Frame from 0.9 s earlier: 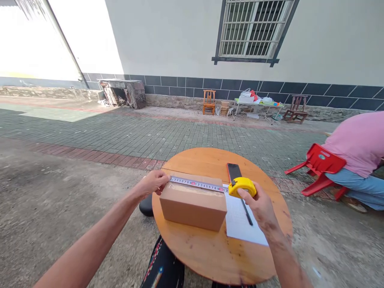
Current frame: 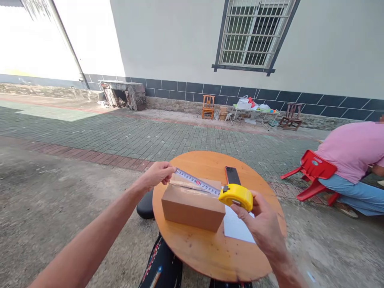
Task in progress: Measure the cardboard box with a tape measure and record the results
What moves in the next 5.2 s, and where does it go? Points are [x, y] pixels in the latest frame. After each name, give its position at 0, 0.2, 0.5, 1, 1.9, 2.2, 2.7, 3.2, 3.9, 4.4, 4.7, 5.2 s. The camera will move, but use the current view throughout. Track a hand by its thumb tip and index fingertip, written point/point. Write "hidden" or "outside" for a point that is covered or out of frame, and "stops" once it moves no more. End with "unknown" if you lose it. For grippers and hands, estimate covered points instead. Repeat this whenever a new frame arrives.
yellow tape measure: [236, 197] [224, 217] [208, 228] [194, 228] [191, 229] [192, 228] [194, 225] [204, 234] [228, 254] [245, 269] [255, 278] [235, 270]
brown cardboard box: [193, 202] [193, 202] [193, 202] [193, 202] [193, 202] [193, 202] [193, 202] [193, 202] [193, 202] [197, 181] [194, 187] [193, 188]
left hand: [177, 169]/[171, 174] [190, 169]/[186, 173] [198, 176]/[195, 180] [196, 179]/[199, 182] [195, 179]/[198, 184] [195, 179]/[199, 183] [195, 178]/[199, 182] [193, 180]/[198, 180] [191, 234]/[202, 216] [205, 168]/[205, 167] [199, 169]/[195, 166] [218, 243]/[214, 247]
right hand: [232, 203]/[237, 195] [215, 220]/[226, 213] [199, 231]/[215, 209] [182, 233]/[201, 210] [180, 234]/[194, 210] [181, 233]/[194, 209] [183, 233]/[198, 209] [200, 241]/[217, 219] unknown

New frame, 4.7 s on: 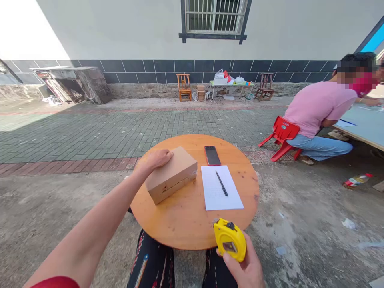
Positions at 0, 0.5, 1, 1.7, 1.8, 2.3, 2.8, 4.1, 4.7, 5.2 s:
yellow tape measure: [230, 239] [213, 239] [203, 238] [198, 190] [198, 190] [198, 189] [198, 189] [207, 190] [192, 167] [197, 156]
brown cardboard box: [172, 174] [164, 176] stops
left hand: [173, 155]/[170, 152] [191, 222]/[191, 226] [165, 199]/[160, 202] [161, 155]/[157, 155] [161, 155]/[157, 155] [161, 159]/[157, 158] [161, 158]/[158, 157] [145, 196]/[138, 188] [148, 191]/[143, 182] unknown
right hand: [227, 245]/[231, 229] [209, 248]/[213, 230] [203, 245]/[205, 226] [194, 198]/[197, 184] [194, 197]/[197, 183] [194, 195]/[197, 180] [194, 195]/[197, 181] [205, 196]/[210, 185] [192, 166]/[196, 163] [195, 158]/[200, 154]

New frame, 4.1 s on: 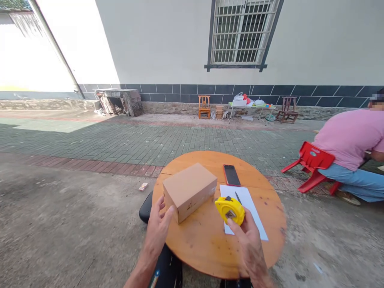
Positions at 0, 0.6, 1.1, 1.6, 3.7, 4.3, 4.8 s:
yellow tape measure: [230, 210] [215, 185] [220, 175] [196, 187] [183, 186] stops
brown cardboard box: [190, 190] [188, 190] [188, 189] [181, 199] stops
black pen: [238, 198] [238, 198] [238, 198] [238, 198] hidden hidden outside
right hand: [229, 216]/[233, 206] [216, 184]/[219, 181] [218, 176]/[223, 173] [196, 195]/[195, 182] unknown

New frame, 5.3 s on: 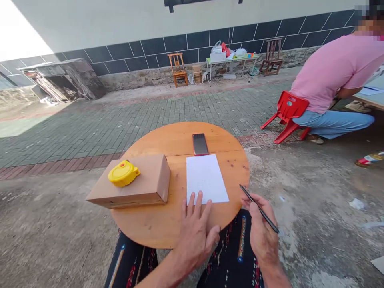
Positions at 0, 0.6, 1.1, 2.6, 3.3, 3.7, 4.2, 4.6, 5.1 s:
black pen: [259, 209] [231, 204] [231, 203] [217, 195] [217, 195] [217, 194] [216, 195] [216, 194] [220, 197]
left hand: [212, 223]/[211, 201] [197, 219]/[195, 201] [210, 228]/[216, 217] stops
right hand: [253, 203]/[250, 198] [230, 203]/[229, 197] [222, 197]/[220, 196] [214, 194]/[213, 198] stops

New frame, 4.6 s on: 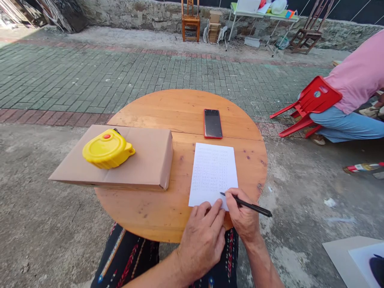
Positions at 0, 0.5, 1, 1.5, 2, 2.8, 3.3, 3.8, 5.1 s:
black pen: [246, 204] [250, 207] [249, 207] [249, 207] [248, 206] [248, 206] [256, 205] [253, 207] [251, 205]
right hand: [229, 192]/[226, 197] [232, 193]/[228, 197] [233, 193]/[228, 197] [232, 193]/[228, 197] [232, 193]/[228, 197] [231, 193]/[228, 197] [237, 192]/[233, 195] [235, 193]/[231, 197] [233, 192]/[230, 196]

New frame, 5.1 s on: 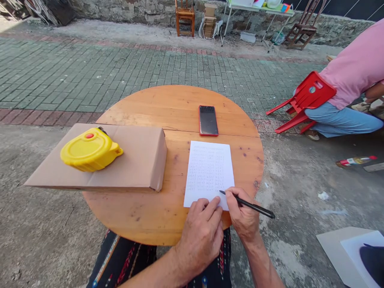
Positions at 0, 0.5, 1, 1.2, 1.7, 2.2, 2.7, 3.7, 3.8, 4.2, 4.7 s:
black pen: [247, 204] [247, 204] [247, 204] [248, 204] [251, 208] [250, 207] [250, 207] [257, 209] [256, 208] [253, 207] [252, 207]
right hand: [229, 191]/[225, 195] [230, 191]/[226, 195] [230, 192]/[226, 196] [229, 192]/[226, 196] [233, 194]/[229, 196] [233, 192]/[229, 195] [231, 193]/[228, 196] [237, 193]/[233, 196] [237, 194]/[232, 195] [234, 193]/[229, 195] [234, 192]/[230, 195]

